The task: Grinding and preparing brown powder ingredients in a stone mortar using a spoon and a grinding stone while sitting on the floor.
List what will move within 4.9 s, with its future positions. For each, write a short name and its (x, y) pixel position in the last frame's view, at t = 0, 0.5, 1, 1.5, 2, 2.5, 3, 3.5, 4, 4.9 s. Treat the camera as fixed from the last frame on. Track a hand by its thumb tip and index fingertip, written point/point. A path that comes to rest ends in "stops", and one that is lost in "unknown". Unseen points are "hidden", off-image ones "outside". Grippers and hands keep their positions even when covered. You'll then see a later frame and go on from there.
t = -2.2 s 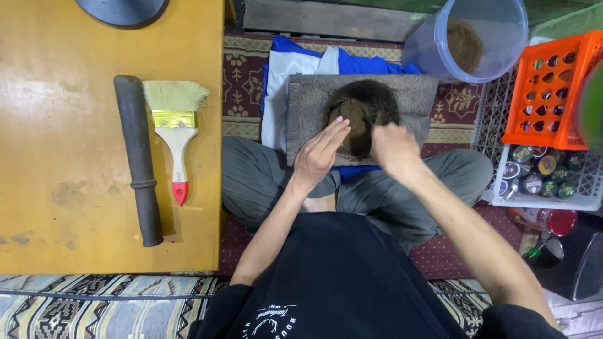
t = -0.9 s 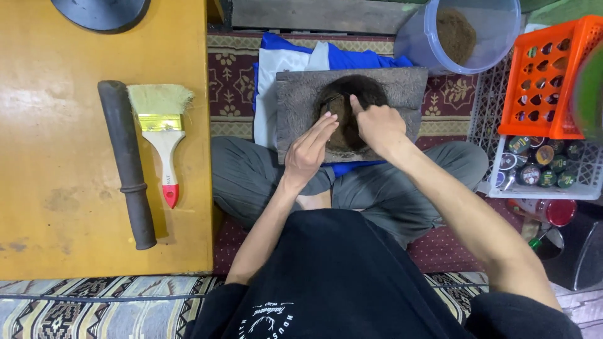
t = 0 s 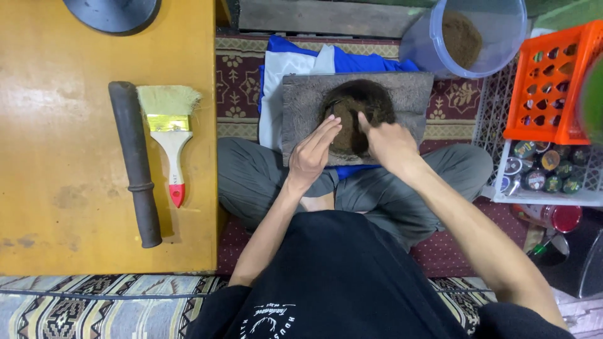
metal spoon: (359, 122) (366, 121) (355, 106) (361, 117) (366, 123) (361, 102) (366, 118) (352, 136) (360, 134) (351, 127)
small dark metal spoon: (334, 107) (336, 106) (338, 109) (337, 109) (339, 108) (339, 106) (340, 107) (341, 105) (344, 103) (346, 101)
left hand: (329, 133)/(341, 122) (330, 131)/(342, 122) (332, 132)/(342, 123) (330, 132)/(341, 121) (331, 132)/(342, 121) (330, 129)/(342, 118) (329, 129)/(340, 118) (329, 128)/(339, 114) (327, 127)/(336, 114) (328, 121)/(337, 108)
right hand: (376, 144)/(366, 120) (384, 142)/(373, 122) (372, 117)/(361, 103) (372, 125)/(370, 117) (378, 127)/(375, 122) (374, 113)/(372, 108) (377, 128)/(372, 115) (374, 145)/(360, 134) (381, 140)/(374, 134) (366, 137)/(366, 132)

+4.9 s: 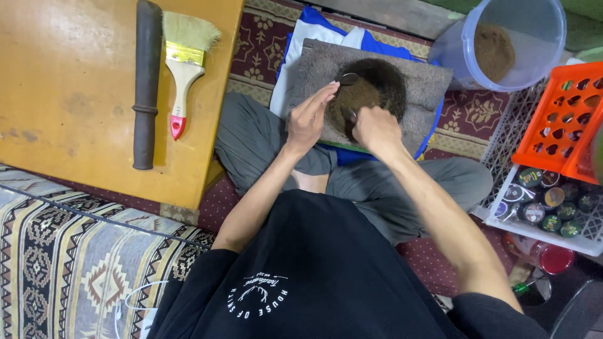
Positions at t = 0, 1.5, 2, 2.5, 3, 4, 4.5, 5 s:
metal spoon: (351, 115) (346, 101) (348, 113) (349, 112) (352, 102) (354, 103) (355, 100) (359, 127)
left hand: (325, 96)/(336, 83) (332, 90)/(346, 77) (332, 89)/(346, 76) (329, 90)/(344, 75) (331, 91)/(346, 78) stops
right hand: (363, 127)/(365, 124) (356, 116)/(364, 117) (356, 128)/(362, 126) (359, 123)/(368, 124) (360, 116)/(366, 115) (370, 113)/(373, 116) (366, 112)/(370, 115) (370, 132)/(374, 133)

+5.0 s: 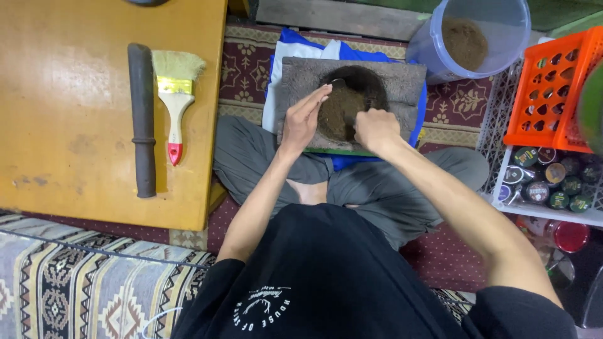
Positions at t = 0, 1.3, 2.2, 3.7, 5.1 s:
metal spoon: (352, 127) (351, 108) (365, 111) (347, 116) (344, 132)
right hand: (364, 131)/(368, 131) (369, 116)/(374, 118) (383, 108)/(383, 108) (366, 119)/(363, 117) (360, 127)/(363, 130)

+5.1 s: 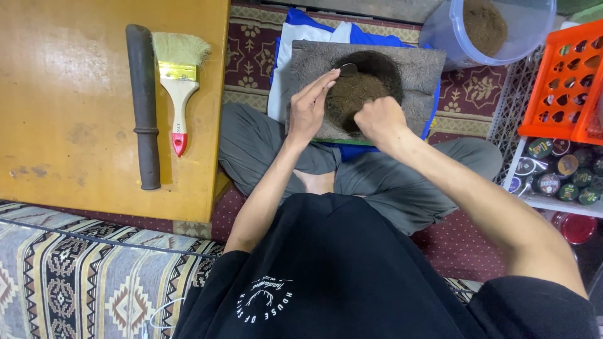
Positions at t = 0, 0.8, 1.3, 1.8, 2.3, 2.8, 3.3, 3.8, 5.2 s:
metal spoon: (352, 121) (352, 123) (364, 112) (352, 124) (363, 113) (356, 108) (358, 109) (357, 108) (362, 94)
right hand: (370, 117)/(373, 120) (365, 122)/(368, 122) (383, 113)/(387, 117) (367, 121)/(369, 123) (379, 115)/(383, 113) (373, 111)/(378, 110) (376, 113)/(381, 111) (375, 111)/(380, 110) (379, 103)/(382, 101)

